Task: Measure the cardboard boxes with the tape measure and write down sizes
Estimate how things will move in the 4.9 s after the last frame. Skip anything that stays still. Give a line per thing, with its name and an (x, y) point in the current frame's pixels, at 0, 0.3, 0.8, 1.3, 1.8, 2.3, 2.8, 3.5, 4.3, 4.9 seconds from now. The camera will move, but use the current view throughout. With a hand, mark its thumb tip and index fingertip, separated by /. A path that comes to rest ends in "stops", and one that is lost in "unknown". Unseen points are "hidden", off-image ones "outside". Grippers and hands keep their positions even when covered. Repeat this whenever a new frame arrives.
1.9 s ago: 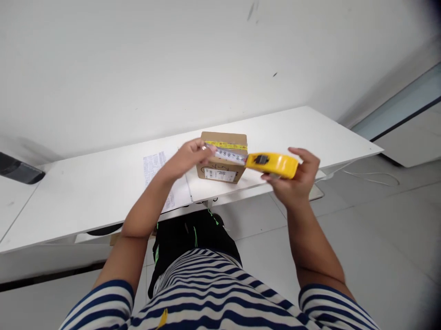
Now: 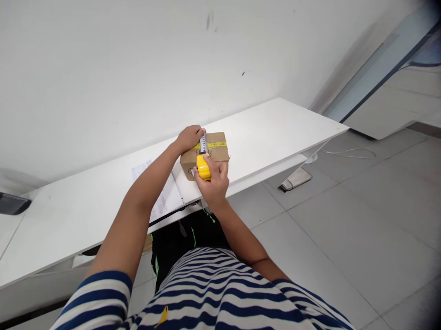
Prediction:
yellow tape measure: (204, 166) (215, 171) (248, 172) (252, 151) (202, 172) (219, 132) (222, 129) (130, 175) (141, 177) (143, 176)
red and black pen: (124, 200) (124, 200) (124, 200) (124, 200) (124, 200) (124, 200) (124, 200) (144, 197) (155, 196) (166, 185)
cardboard box with yellow tape: (208, 153) (208, 153) (200, 156) (193, 157) stops
left hand: (206, 130)/(201, 137) (208, 124)/(204, 130) (204, 170)/(196, 137) (192, 178)/(173, 153) (185, 172)/(175, 181) (174, 152)/(168, 162) (165, 143)/(160, 155) (114, 170)/(131, 164) (146, 181)/(138, 173) (148, 182)/(139, 172)
right hand: (196, 168)/(202, 155) (204, 174)/(223, 158) (232, 174)/(256, 167) (237, 153)/(256, 148) (199, 180)/(201, 160) (221, 138)/(227, 119) (219, 141)/(228, 118) (144, 182)/(128, 175) (160, 191)/(162, 187) (157, 189)/(173, 191)

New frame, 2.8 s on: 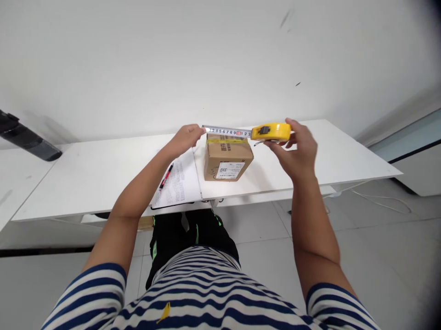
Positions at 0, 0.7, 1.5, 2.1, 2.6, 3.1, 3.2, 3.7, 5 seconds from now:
yellow tape measure: (271, 132) (165, 152) (163, 158) (165, 157) stops
red and black pen: (166, 178) (174, 178) (179, 179) (195, 172) stops
left hand: (205, 130)/(196, 140) (154, 143)/(167, 142) (167, 163)/(161, 152) (169, 164)/(163, 152) (169, 164)/(162, 152) (169, 164)/(162, 153) (169, 163)/(161, 153) (169, 164)/(164, 155) (170, 162)/(164, 156)
right hand: (262, 143)/(280, 122) (176, 163)/(162, 152) (180, 176)/(181, 173) (179, 173)/(192, 179) (181, 174)/(191, 179) (181, 174)/(192, 179) (181, 174)/(192, 179) (182, 174)/(194, 179) (182, 172)/(196, 177)

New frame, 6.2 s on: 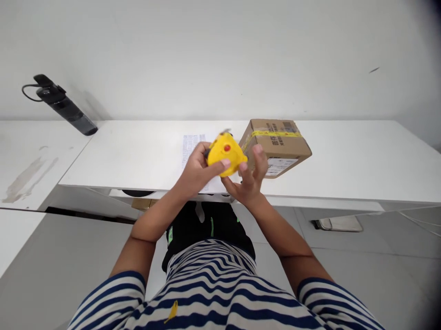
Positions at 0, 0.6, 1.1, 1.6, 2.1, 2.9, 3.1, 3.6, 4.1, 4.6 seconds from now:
yellow tape measure: (226, 155) (289, 180) (414, 135) (335, 119) (326, 123) (332, 125) (332, 127) (338, 123) (363, 134) (345, 153)
left hand: (234, 162)/(219, 153) (274, 165)/(258, 177) (269, 128)/(245, 136) (254, 124)/(243, 125) (262, 119)/(241, 118) (262, 121)/(247, 123) (263, 121)/(251, 125) (261, 114)/(251, 120) (255, 139)/(252, 141) (276, 135)/(258, 120)
right hand: (218, 174)/(234, 167) (300, 198)/(297, 162) (434, 142)/(427, 111) (357, 121)/(338, 107) (339, 125)/(327, 115) (318, 140)/(319, 132) (319, 140)/(318, 133) (320, 136)/(323, 130) (337, 141)/(346, 146) (321, 157)/(333, 161)

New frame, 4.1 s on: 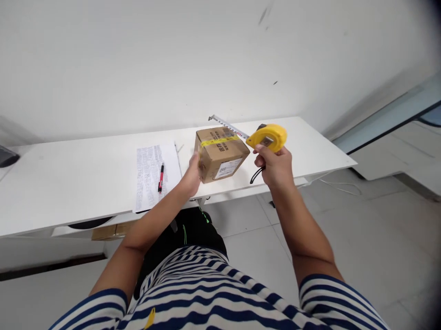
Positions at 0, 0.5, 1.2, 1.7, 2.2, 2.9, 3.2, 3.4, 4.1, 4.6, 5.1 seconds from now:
yellow tape measure: (268, 138) (263, 153) (280, 154) (256, 156) (245, 173) (258, 131) (247, 136) (247, 138) (164, 170) (143, 158) (145, 160)
red and black pen: (161, 178) (161, 178) (161, 178) (161, 178) (161, 178) (161, 178) (161, 178) (161, 178) (161, 178) (164, 183) (179, 181)
cardboard box with yellow tape: (220, 154) (221, 156) (217, 157) (208, 159) (214, 159) stops
left hand: (200, 151)/(202, 151) (214, 145)/(201, 133) (199, 151)/(190, 140) (186, 168)/(181, 156) (194, 169)/(199, 176) (190, 155)/(182, 167) (198, 155)/(188, 168) (200, 155)/(193, 168) (150, 155)/(166, 165) (141, 155)/(144, 154) (147, 159)/(146, 156)
right hand: (255, 146)/(262, 148) (249, 159)/(259, 160) (261, 156)/(267, 154) (259, 157)/(244, 159) (236, 185)/(233, 176) (252, 142)/(255, 137) (242, 147)/(243, 141) (243, 147)/(243, 139) (171, 167)/(159, 161) (168, 177)/(161, 175) (166, 178)/(170, 177)

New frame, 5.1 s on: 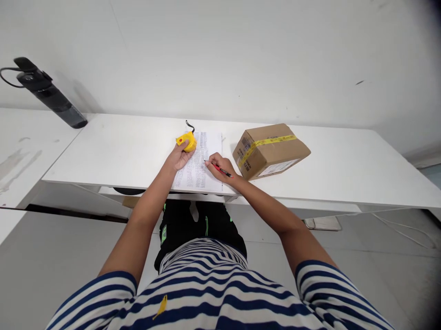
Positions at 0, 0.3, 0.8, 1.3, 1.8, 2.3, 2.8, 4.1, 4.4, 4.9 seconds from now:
yellow tape measure: (187, 141) (190, 143) (191, 143) (190, 143) (191, 143) (191, 144) (191, 145) (183, 138) (159, 141) (219, 137)
red and black pen: (218, 169) (225, 165) (225, 165) (224, 165) (225, 164) (225, 164) (224, 165) (202, 171) (211, 171) (211, 171)
left hand: (189, 141)/(189, 138) (192, 142)/(191, 138) (193, 142)/(193, 138) (192, 142)/(193, 138) (192, 142)/(193, 139) (193, 142)/(194, 139) (193, 143)/(194, 138) (183, 134)/(181, 126) (155, 135)/(159, 125) (227, 139)/(209, 116)
right hand: (206, 162)/(208, 163) (209, 157)/(214, 169) (210, 160)/(218, 170) (209, 160)/(216, 170) (210, 160)/(218, 170) (209, 160)/(218, 170) (209, 159)/(218, 170) (208, 165)/(199, 157) (276, 172)/(288, 160) (319, 177)/(313, 167)

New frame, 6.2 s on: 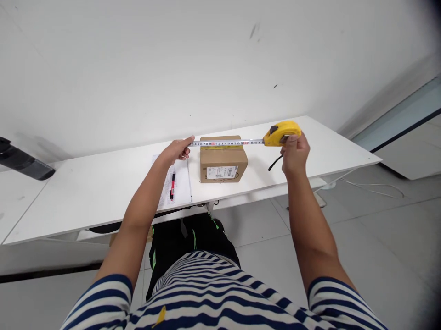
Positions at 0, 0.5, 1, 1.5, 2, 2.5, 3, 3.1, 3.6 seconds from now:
yellow tape measure: (282, 134) (258, 142) (257, 143) (257, 142) (232, 177) (229, 169) stops
left hand: (197, 137)/(190, 149) (212, 143)/(200, 155) (215, 144)/(200, 157) (211, 144)/(195, 157) (222, 121)/(213, 133) (224, 131)/(212, 142) stops
right hand: (294, 136)/(281, 131) (268, 140)/(258, 143) (269, 142)/(260, 148) (269, 139)/(262, 145) (220, 188)/(239, 177) (217, 175)/(229, 165) stops

